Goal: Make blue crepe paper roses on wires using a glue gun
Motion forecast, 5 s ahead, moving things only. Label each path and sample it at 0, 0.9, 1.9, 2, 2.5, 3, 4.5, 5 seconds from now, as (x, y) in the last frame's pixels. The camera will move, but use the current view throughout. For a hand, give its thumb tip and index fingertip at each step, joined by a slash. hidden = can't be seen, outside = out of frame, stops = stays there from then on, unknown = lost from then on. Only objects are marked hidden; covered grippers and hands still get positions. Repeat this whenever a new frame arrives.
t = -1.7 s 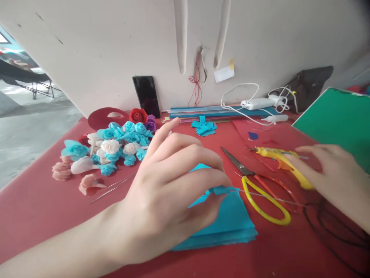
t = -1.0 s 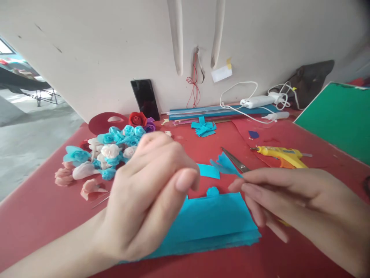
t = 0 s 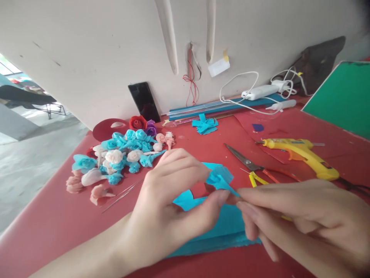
blue crepe paper rose: (220, 181) (223, 173) (234, 195) (233, 193) (231, 189) (225, 189) (227, 198) (227, 201)
left hand: (227, 190)/(224, 199) (236, 204)/(232, 174) (241, 211)/(243, 204) (242, 213)/(242, 203) (238, 209)/(236, 203) (236, 207)/(232, 205) (242, 222)/(238, 210) (244, 223)/(238, 208)
right hand: (241, 199)/(247, 244) (242, 190)/(243, 245) (226, 213)/(210, 214) (227, 216)/(211, 215) (234, 210)/(225, 229) (229, 210)/(220, 216) (242, 216)/(233, 207) (243, 221)/(230, 217)

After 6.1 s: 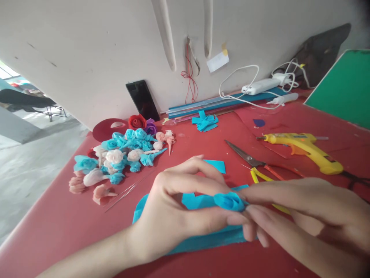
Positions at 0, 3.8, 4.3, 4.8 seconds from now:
blue crepe paper rose: (230, 202) (230, 198) (230, 197) (229, 194)
left hand: (246, 218)/(249, 204) (230, 207)/(236, 202) (234, 207)/(238, 201) (234, 203)/(235, 199)

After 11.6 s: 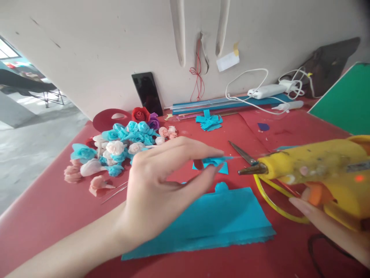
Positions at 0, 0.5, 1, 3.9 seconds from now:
blue crepe paper rose: (215, 161) (197, 147) (203, 150) (216, 162)
yellow hot glue gun: hidden (321, 140) (319, 151) hidden
left hand: (210, 159)/(223, 160) (196, 148)/(201, 148) (202, 152)/(211, 152) (229, 176)/(240, 166)

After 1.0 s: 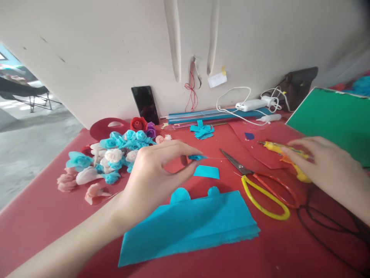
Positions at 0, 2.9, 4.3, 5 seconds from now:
blue crepe paper rose: (197, 158) (206, 166) (208, 164) (209, 167)
yellow hot glue gun: (291, 157) hidden hidden (262, 143)
left hand: (196, 159)/(203, 159) (216, 177)/(223, 169) (214, 173)/(219, 170) (212, 175)/(224, 169)
right hand: (285, 146)/(288, 152) (259, 180)/(234, 182) (242, 139)/(235, 145) (225, 171)/(223, 180)

